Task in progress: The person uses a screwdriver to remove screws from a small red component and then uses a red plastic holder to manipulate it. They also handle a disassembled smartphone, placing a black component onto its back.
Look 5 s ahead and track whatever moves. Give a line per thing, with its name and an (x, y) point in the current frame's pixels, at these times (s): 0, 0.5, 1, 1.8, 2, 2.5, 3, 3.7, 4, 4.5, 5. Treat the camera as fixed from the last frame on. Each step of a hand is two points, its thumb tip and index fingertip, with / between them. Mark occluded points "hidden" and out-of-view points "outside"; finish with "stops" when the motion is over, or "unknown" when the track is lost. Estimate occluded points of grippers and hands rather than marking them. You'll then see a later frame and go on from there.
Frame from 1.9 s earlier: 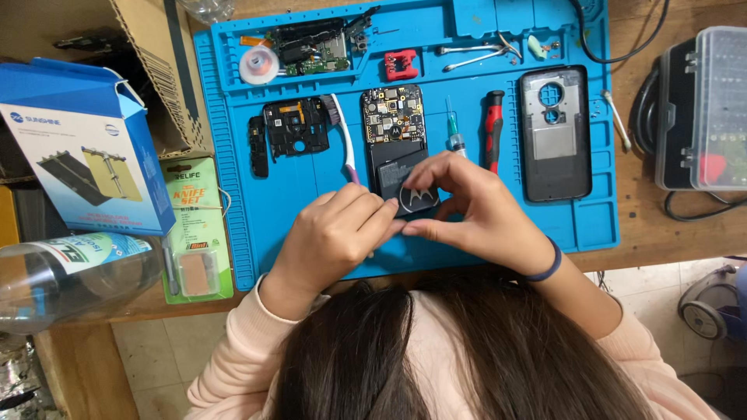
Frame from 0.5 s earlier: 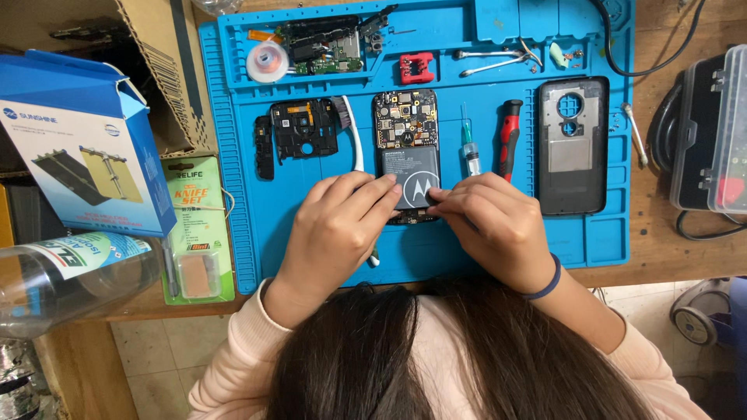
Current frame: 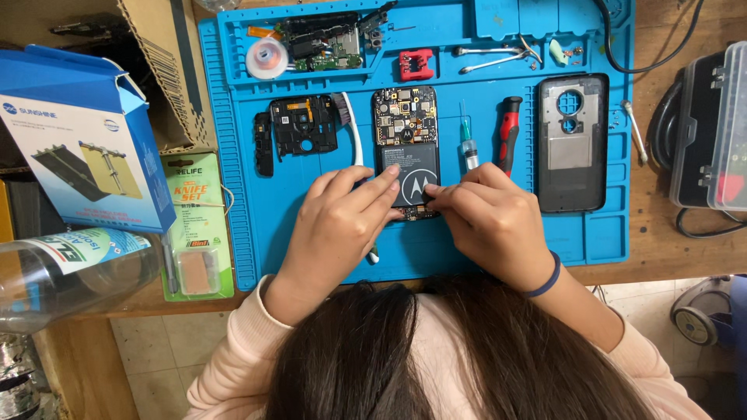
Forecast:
black Motorola battery: (409, 175) (409, 175) (410, 182) (425, 196) stops
disassembled smartphone: (406, 154) (408, 159) (408, 163) (422, 180) stops
left hand: (397, 207)/(398, 187) (401, 227)/(400, 190) (409, 240)/(423, 167) (424, 246)/(447, 203) (430, 243)/(440, 208) (416, 249)/(411, 217) (392, 265)/(390, 271) (401, 90)/(405, 39) (399, 86)/(408, 44) (400, 79)/(407, 36) (402, 57)/(412, 31)
right hand: (441, 193)/(439, 203) (427, 231)/(422, 204) (462, 222)/(444, 186) (468, 217)/(459, 204) (492, 209)/(483, 194) (614, 193)/(619, 184) (498, 171)/(507, 117) (485, 168)/(477, 90) (486, 161)/(472, 84) (491, 150)/(466, 79) (490, 153)/(461, 82)

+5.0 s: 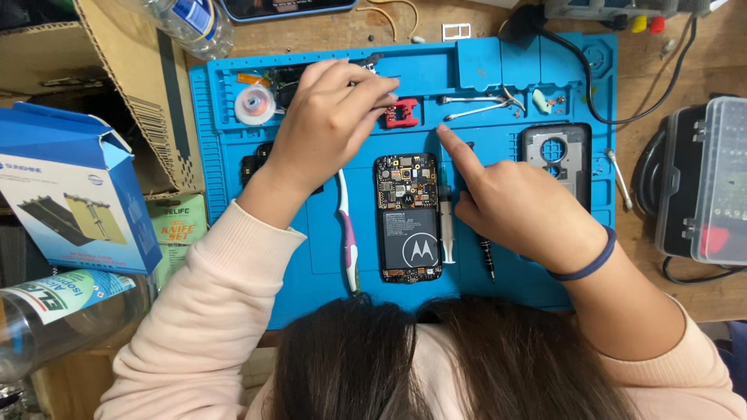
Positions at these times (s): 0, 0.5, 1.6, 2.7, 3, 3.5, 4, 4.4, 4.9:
left hand: (385, 105)/(393, 83) (389, 101)/(394, 83) (384, 107)/(396, 91) (389, 114)/(401, 99) (389, 111)/(407, 104) (393, 114)/(401, 110) (391, 113)/(399, 108) (390, 114)/(403, 109) (396, 112)/(399, 117)

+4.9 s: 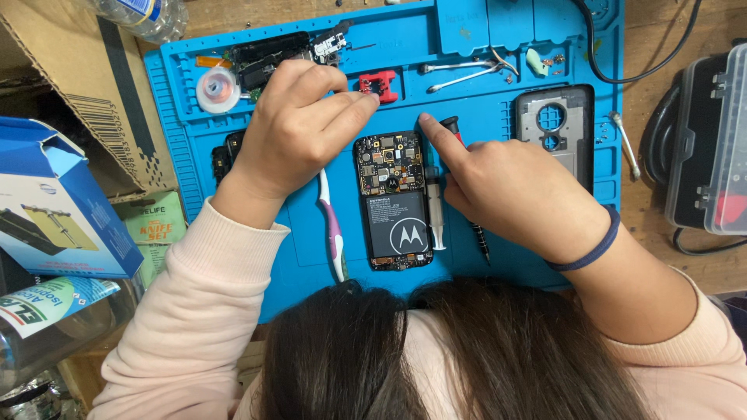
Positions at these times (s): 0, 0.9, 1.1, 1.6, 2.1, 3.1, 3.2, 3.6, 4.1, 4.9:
left hand: (366, 89)/(371, 96) (362, 92)/(365, 94) (364, 94)/(366, 94) (346, 85)/(354, 84) (347, 93)/(350, 94) (356, 98)/(355, 94) (356, 99)/(353, 96) (349, 93)/(348, 89) (350, 97)/(345, 97) (347, 94)/(342, 93)
right hand: (460, 179)/(429, 116) (460, 178)/(429, 117) (460, 178)/(429, 117) (450, 177)/(430, 117) (418, 121)/(391, 109) (413, 134)/(369, 98) (404, 135)/(368, 94) (402, 130)/(378, 93) (399, 134)/(372, 89) (416, 128)/(388, 109)

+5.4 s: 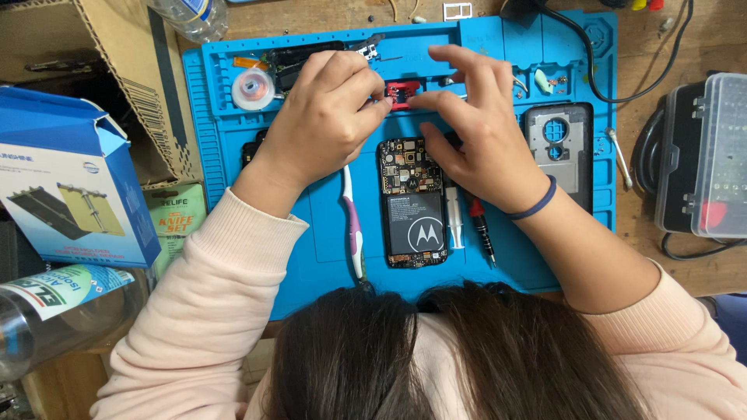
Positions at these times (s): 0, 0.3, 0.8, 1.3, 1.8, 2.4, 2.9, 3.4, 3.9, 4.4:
left hand: (389, 98)/(383, 95) (389, 100)/(388, 96) (386, 97)/(385, 93) (385, 98)/(384, 94) (380, 96)/(384, 93) (385, 97)/(386, 93) (390, 102)/(388, 96) (387, 100)/(386, 96) (384, 96)/(378, 94) (358, 74)/(370, 71)
right hand: (425, 120)/(413, 102) (416, 119)/(403, 104) (418, 116)/(399, 103) (420, 116)/(397, 104) (421, 114)/(397, 101) (423, 115)/(399, 104) (423, 114)/(402, 102) (421, 118)/(395, 104) (424, 116)/(391, 108) (401, 114)/(397, 109)

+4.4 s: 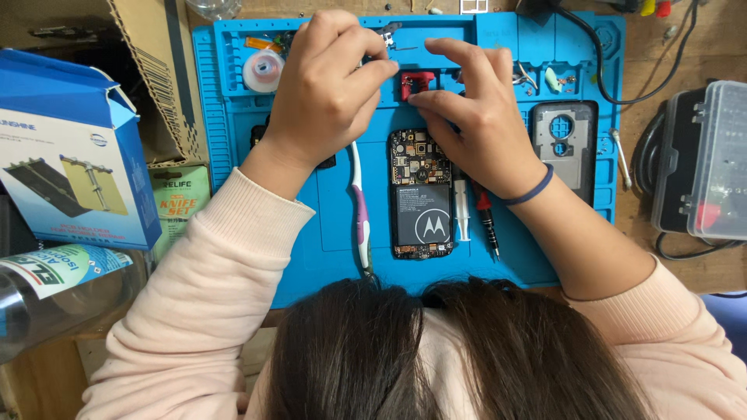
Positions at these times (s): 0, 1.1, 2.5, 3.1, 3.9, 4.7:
left hand: (380, 60)/(391, 58) (370, 54)/(379, 59) (388, 68)/(381, 83) (388, 79)/(384, 89) (402, 79)/(393, 83) (436, 99)/(428, 98)
right hand: (417, 104)/(414, 98) (407, 93)/(418, 95) (464, 91)/(470, 84) (464, 89)/(472, 87) (461, 92)/(469, 85) (474, 94)/(475, 101)

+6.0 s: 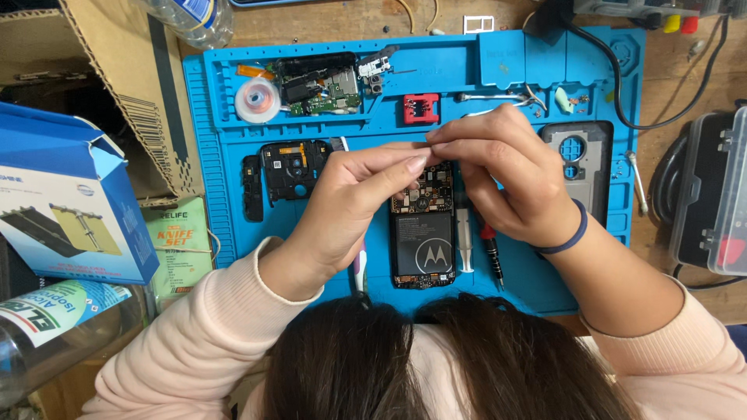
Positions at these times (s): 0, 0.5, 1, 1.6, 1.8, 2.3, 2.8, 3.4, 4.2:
red and black screwdriver: (487, 231) (487, 231) (487, 231) (487, 231) (487, 231) (495, 234) (502, 192) (654, 190) (638, 150)
left hand: (421, 163)/(437, 149) (430, 176)/(443, 160) (432, 176)/(444, 168) (431, 174)/(437, 164) (434, 179)/(435, 167) (436, 184)/(442, 176) (438, 189)/(441, 180) (435, 192)/(445, 193) (439, 191)/(448, 192)
right hand: (466, 158)/(438, 151) (443, 164)/(447, 163) (450, 168)/(443, 172) (448, 171)/(438, 173) (447, 174)/(437, 180) (507, 179)/(510, 192) (489, 200)/(497, 184) (652, 208)/(676, 170) (629, 173)/(641, 128)

